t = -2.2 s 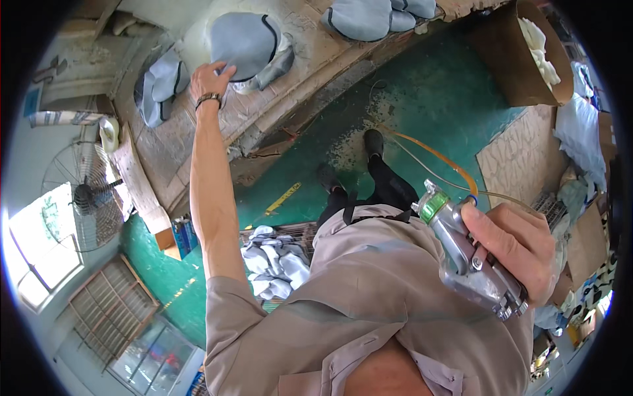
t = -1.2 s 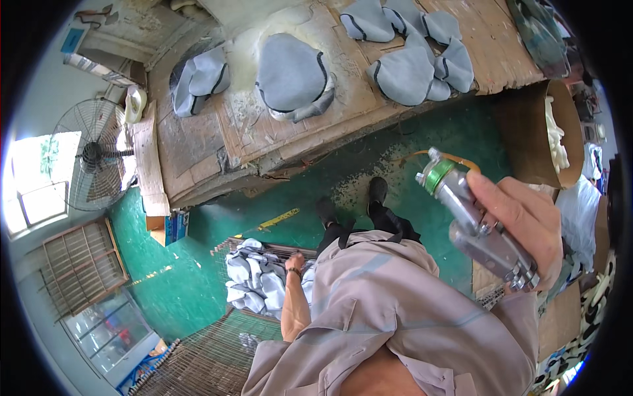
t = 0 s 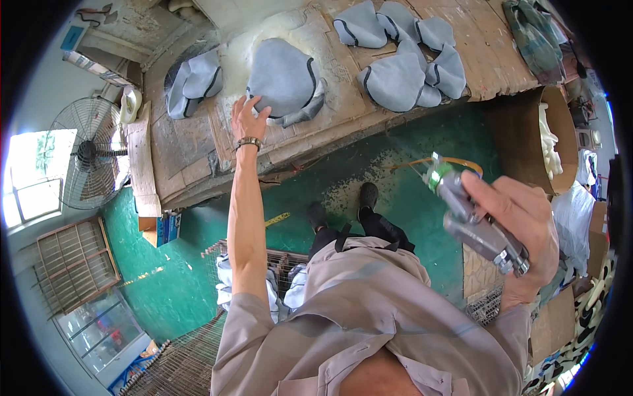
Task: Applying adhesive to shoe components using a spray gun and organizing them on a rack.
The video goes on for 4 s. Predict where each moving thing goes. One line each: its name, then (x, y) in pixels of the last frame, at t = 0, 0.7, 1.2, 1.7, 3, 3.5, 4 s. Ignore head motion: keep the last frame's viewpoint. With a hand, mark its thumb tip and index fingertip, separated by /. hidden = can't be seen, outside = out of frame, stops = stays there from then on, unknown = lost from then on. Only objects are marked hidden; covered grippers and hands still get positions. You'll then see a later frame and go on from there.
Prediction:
metal spray gun with green collar: (473, 216) (470, 212) (309, 206) (261, 208) (407, 274) (240, 325) (283, 355)
gray fabric shoe piece with black trim: (281, 76) (282, 72) (200, 114) (153, 112) (160, 121) stops
left hand: (264, 110)/(257, 98) (261, 96)/(256, 93) (175, 122)/(171, 118) (144, 132)/(134, 125) (287, 241)/(287, 236) (283, 246)/(284, 242) (282, 249)/(285, 245)
right hand: (467, 232)/(470, 173) (467, 225)/(470, 160) (328, 245)/(309, 165) (281, 235)/(250, 173) (411, 289)/(416, 227) (259, 332)/(215, 300) (299, 364)/(270, 340)

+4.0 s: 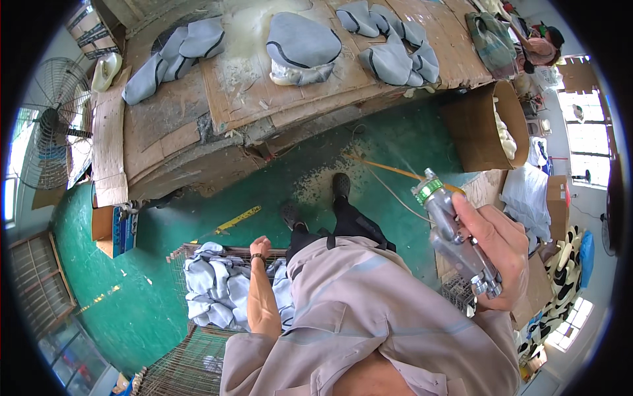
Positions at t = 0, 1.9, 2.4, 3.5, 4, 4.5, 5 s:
metal spray gun with green collar: (453, 233) (513, 110) (516, 122) (454, 74) (405, 58) (392, 62) (432, 82)
gray fabric shoe piece with black trim: (303, 41) (303, 41) (294, 41) (176, 61) (133, 142) (144, 137) (144, 137)
left hand: (266, 237)/(268, 234) (287, 78)/(281, 66) (269, 62)/(264, 57) (145, 77)/(140, 70) (147, 158)/(131, 159) (278, 234)/(276, 233) (311, 252)/(310, 252)
right hand: (458, 249)/(457, 195) (511, 126)/(512, 88) (525, 126)/(508, 111) (462, 89)/(441, 53) (412, 70)/(391, 41) (399, 69)/(376, 46) (440, 90)/(426, 79)

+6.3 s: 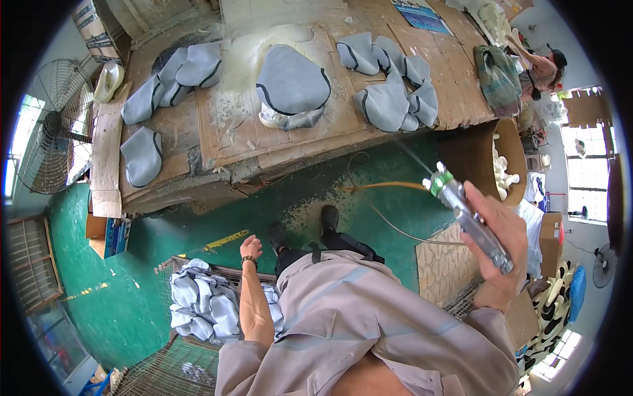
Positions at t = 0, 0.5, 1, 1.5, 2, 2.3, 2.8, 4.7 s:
metal spray gun with green collar: (468, 218) (426, 227) (318, 326) (379, 339) (468, 285) (501, 232) (501, 183) (504, 217)
left hand: (257, 238)/(256, 234) (256, 258)/(256, 255) (247, 255)/(248, 251) (254, 264)/(254, 259) (263, 257)/(262, 252) (266, 268)/(264, 263) (276, 266)/(275, 262) (272, 84)/(266, 78)
right hand: (470, 241)/(476, 185) (425, 250)/(431, 181) (342, 333)/(306, 293) (387, 346)/(386, 317) (463, 304)/(471, 256) (502, 250)/(500, 217) (508, 189)/(497, 164) (508, 231)/(506, 200)

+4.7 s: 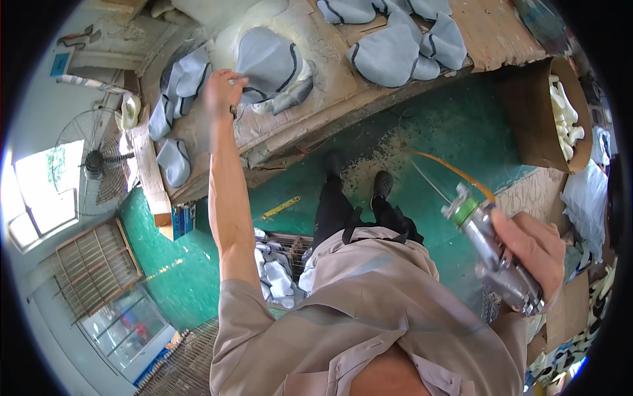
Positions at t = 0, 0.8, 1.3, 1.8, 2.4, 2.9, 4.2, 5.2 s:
metal spray gun with green collar: (493, 249) (374, 244) (341, 235) (404, 281) (352, 275) (226, 298) (426, 284) (466, 199)
gray fabric shoe piece with black trim: (267, 61) (183, 124) (204, 127) (199, 134) stops
left hand: (250, 75)/(244, 71) (187, 149)/(180, 143) (203, 164)/(191, 163) (285, 223)/(282, 219) (288, 222)/(286, 217) (283, 220)/(283, 216) (294, 222)/(293, 217) (304, 235)/(302, 225)
right hand: (495, 275)/(505, 218) (352, 281)/(336, 214) (294, 266)/(286, 192) (361, 323)/(397, 238) (312, 310)/(279, 248) (195, 306)/(172, 269) (405, 312)/(416, 260) (453, 234)/(467, 140)

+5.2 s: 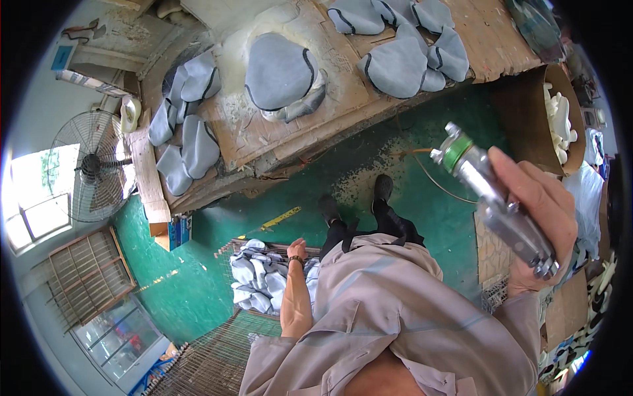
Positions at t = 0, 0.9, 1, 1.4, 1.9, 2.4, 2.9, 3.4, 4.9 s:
metal spray gun with green collar: (493, 198) (505, 229) (518, 223) (506, 221) (454, 212) (280, 136) (250, 96) (256, 88) (256, 88)
gray fabric shoe piece with black trim: (279, 71) (279, 71) (279, 71) (283, 68) (262, 74) (176, 192) (199, 248) (232, 272) (308, 334)
left hand: (308, 246)/(305, 237) (269, 107)/(260, 95) (269, 109)/(262, 99) (261, 91)/(258, 87) (225, 96)/(223, 92) (172, 228)/(165, 224) (206, 282)/(201, 282) (244, 290)/(244, 293) (321, 333)/(322, 337)
right hand: (500, 221)/(498, 150) (502, 268)/(510, 205) (511, 260)/(512, 202) (495, 242)/(499, 186) (377, 246)/(388, 164) (226, 162)/(220, 118) (231, 111)/(219, 95) (230, 136)/(233, 129) (258, 354)/(259, 364)

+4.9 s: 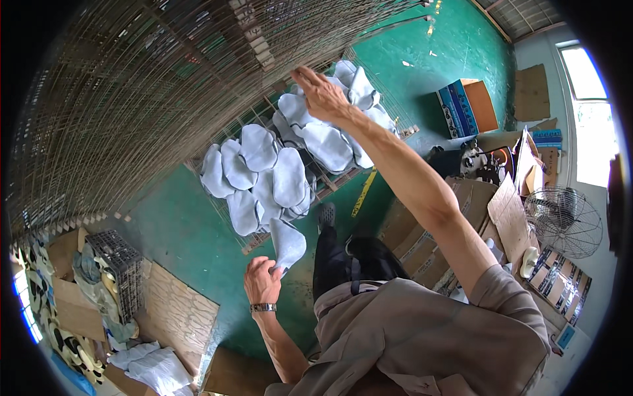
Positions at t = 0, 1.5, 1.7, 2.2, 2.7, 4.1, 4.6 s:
gray fabric shoe piece with black trim: (488, 260) (488, 260) (488, 260) (488, 260) (488, 260) (418, 123) (302, 105)
gray fabric shoe piece with black trim: (468, 293) (468, 293) (468, 293) (468, 293) (468, 293) (447, 155) (342, 103)
gray fabric shoe piece with black trim: (287, 244) (393, 96) (385, 80) (368, 92) stops
hinged wire rack shelf: (272, 84) (338, 143) stops
left hand: (280, 271)/(273, 264) (374, 112)/(373, 103) (369, 96)/(366, 88) (354, 118)/(346, 108) (427, 204)/(425, 199) (398, 142)/(392, 139) (293, 124)/(287, 128)
right hand: (310, 98)/(293, 74) (432, 232)/(428, 232) (438, 222)/(433, 223) (426, 213)/(421, 212) (447, 289)/(446, 287) (461, 173)/(459, 173) (348, 110)/(357, 110)

